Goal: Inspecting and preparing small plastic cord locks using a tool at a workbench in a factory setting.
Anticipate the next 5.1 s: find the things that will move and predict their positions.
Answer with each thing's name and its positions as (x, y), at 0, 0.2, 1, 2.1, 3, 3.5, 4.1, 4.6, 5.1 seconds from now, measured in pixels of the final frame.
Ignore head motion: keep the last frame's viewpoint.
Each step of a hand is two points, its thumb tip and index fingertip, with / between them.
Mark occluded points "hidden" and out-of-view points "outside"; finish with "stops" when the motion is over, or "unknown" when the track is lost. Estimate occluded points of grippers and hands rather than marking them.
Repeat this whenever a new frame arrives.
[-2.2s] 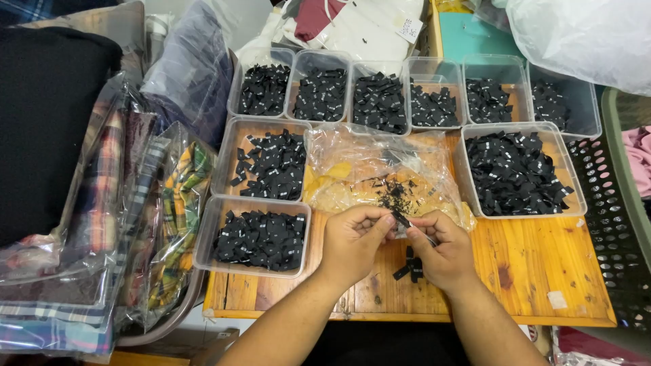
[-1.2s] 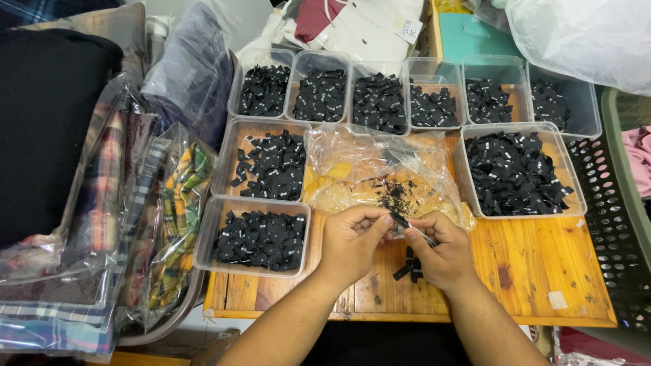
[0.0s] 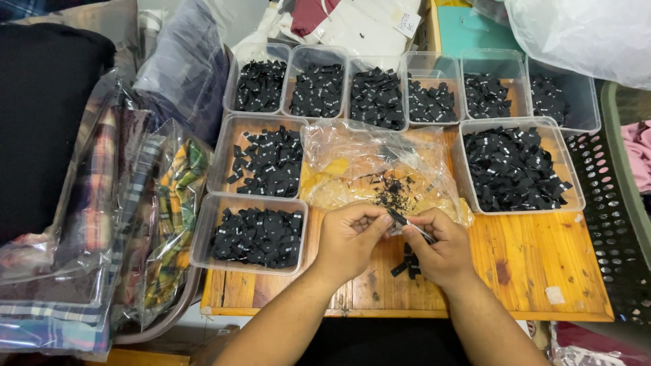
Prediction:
metal thread snips with black blades: (415, 228) (414, 227) (418, 217) (414, 223) (416, 218) (413, 221) (409, 222) (409, 221) (412, 213)
small black fabric label: (393, 215) (392, 214) (390, 209) (389, 208) (389, 209) (384, 203) stops
left hand: (391, 215)/(394, 213) (388, 214)/(391, 215) (386, 213)/(389, 209) (384, 211)/(387, 206) (385, 208)/(390, 205) (383, 209)/(384, 203) stops
right hand: (407, 227)/(407, 220) (404, 224)/(404, 217) (419, 212)/(413, 210) (409, 222)/(407, 216) (420, 213)/(412, 209) (411, 222)/(403, 214) (410, 222)/(402, 213) (410, 221)/(403, 211) (422, 209)/(405, 214)

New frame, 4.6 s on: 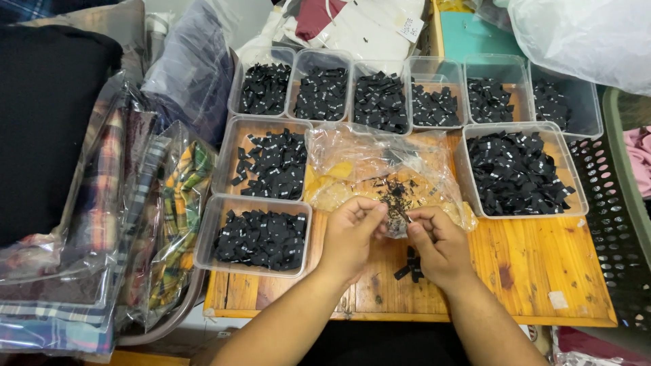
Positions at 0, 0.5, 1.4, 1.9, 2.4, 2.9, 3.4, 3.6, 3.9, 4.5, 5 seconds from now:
metal thread snips with black blades: (413, 224) (415, 216) (424, 215) (431, 216) (433, 214) (435, 211) (448, 218) (474, 220) (473, 218) (463, 217) (433, 221)
small black fabric label: (402, 272) (402, 272) (402, 272) (402, 272) (402, 272) (402, 272) (402, 272) (402, 272) (402, 259) (402, 229) (402, 199)
left hand: (385, 208)/(385, 209) (385, 209)/(388, 210) (369, 205)/(389, 194) (359, 205)/(391, 193) (371, 205)/(383, 193) (374, 103)/(378, 105) (407, 123)/(412, 110) (431, 208)/(438, 195) (416, 276)/(414, 267) (412, 258)/(411, 262) (397, 202)/(403, 198)
right hand: (413, 223)/(406, 214) (425, 212)/(408, 216) (436, 208)/(416, 208) (443, 208)/(423, 207) (445, 209)/(427, 206) (444, 215)/(429, 217) (459, 218)/(447, 216) (493, 216)/(470, 206) (484, 219)/(468, 209) (472, 218)/(461, 210) (431, 222)/(434, 209)

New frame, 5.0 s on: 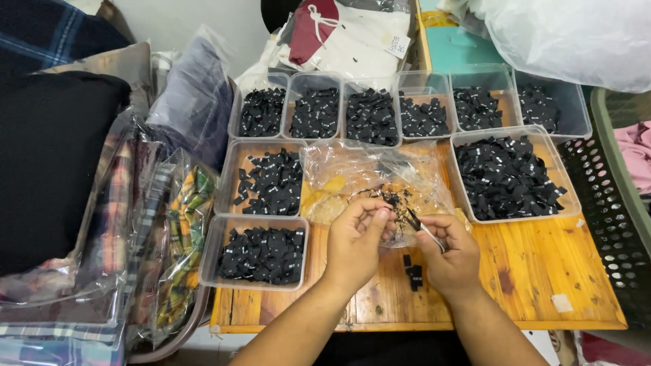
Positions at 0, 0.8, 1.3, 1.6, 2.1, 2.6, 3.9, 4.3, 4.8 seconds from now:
small black fabric label: (391, 208) (380, 212) (380, 212) (380, 212) (378, 218) (392, 218) (393, 230) (391, 233) (397, 233)
left hand: (384, 212)/(390, 207) (371, 216)/(382, 200) (369, 217)/(380, 199) (371, 217)/(380, 199) (373, 217)/(385, 208) (382, 226)/(389, 201) (393, 231)/(396, 221) (396, 235)/(397, 217) (397, 234)/(400, 218)
right hand: (421, 230)/(424, 217) (413, 233)/(413, 225) (411, 233)/(412, 221) (410, 233)/(412, 221) (413, 233)/(415, 219) (407, 226)/(406, 220) (403, 232)/(401, 227) (403, 232)/(401, 231) (407, 233)/(405, 234)

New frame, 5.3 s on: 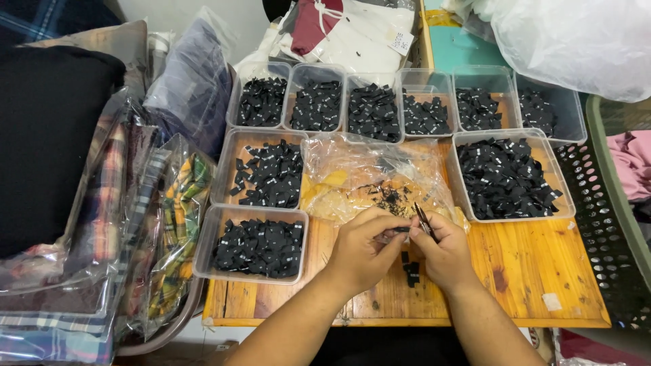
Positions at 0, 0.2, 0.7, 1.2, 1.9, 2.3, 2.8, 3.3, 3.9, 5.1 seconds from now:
metal thread snips with black blades: (427, 226) (429, 226) (426, 226) (416, 227) stops
small black fabric label: (401, 230) (401, 230) (397, 219) (390, 211) (394, 214) (393, 214) (394, 213) (393, 213) (393, 214) (383, 212)
left hand: (409, 235)/(414, 223) (409, 233)/(415, 224) (397, 224)/(400, 215) (389, 212)/(391, 203) (388, 214)/(390, 206) (390, 214)/(391, 205) (388, 213)/(391, 206) (388, 213)/(391, 207) (388, 214)/(390, 207) (389, 216)/(383, 207)
right hand: (411, 226)/(409, 226) (413, 228)/(410, 229) (434, 225)/(415, 221) (412, 227)/(414, 215) stops

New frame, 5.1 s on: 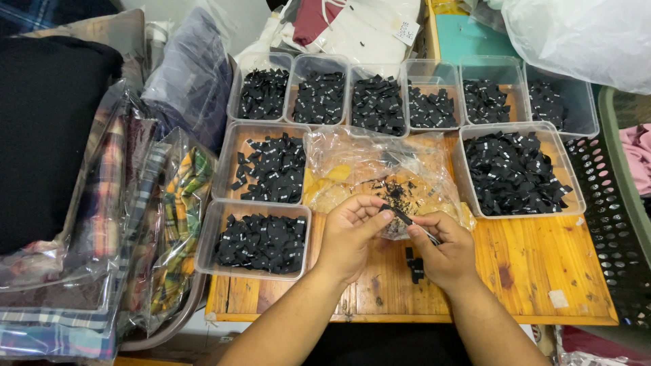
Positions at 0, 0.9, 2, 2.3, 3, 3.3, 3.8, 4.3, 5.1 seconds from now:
left hand: (392, 213)/(386, 203) (392, 209)/(391, 203) (393, 210)/(392, 205) (392, 209)/(392, 205) (389, 209)/(391, 205) (389, 208)/(392, 205) (391, 209)/(393, 205) (389, 207)/(391, 203) (372, 208)/(387, 197)

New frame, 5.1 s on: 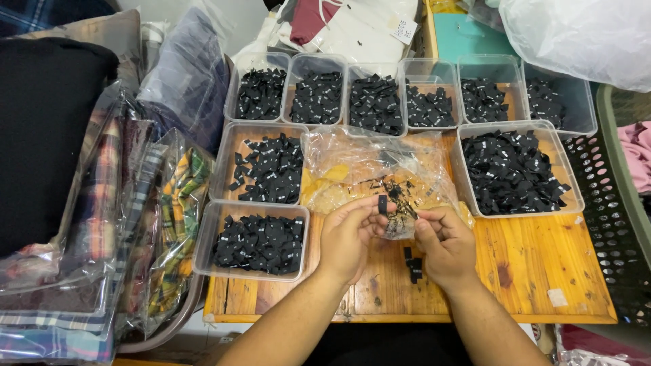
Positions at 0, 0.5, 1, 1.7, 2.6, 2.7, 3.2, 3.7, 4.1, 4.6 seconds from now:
metal thread snips with black blades: (420, 221) (425, 216) (429, 219) (435, 218) (431, 224) (431, 222) (439, 226) (434, 220) (434, 218) (425, 228)
small black fabric label: (408, 253) (408, 253) (408, 253) (408, 253) (408, 253) (408, 253) (405, 255) (403, 256) (404, 210) (406, 216)
left hand: (370, 208)/(385, 197) (373, 210)/(386, 195) (379, 210)/(389, 196) (392, 219)/(394, 209) (270, 195)/(267, 176) (307, 205)/(297, 192) (403, 266)/(409, 255) (397, 256)/(396, 252) (397, 207)/(401, 206) (403, 215)/(396, 218)
right hand: (422, 220)/(418, 212) (430, 218)/(426, 208) (433, 222)/(431, 210) (444, 227)/(441, 206) (435, 231)/(435, 215) (435, 231)/(437, 213) (440, 229)/(442, 212) (430, 223)/(430, 207) (421, 217)/(414, 208) (411, 223)/(418, 222)

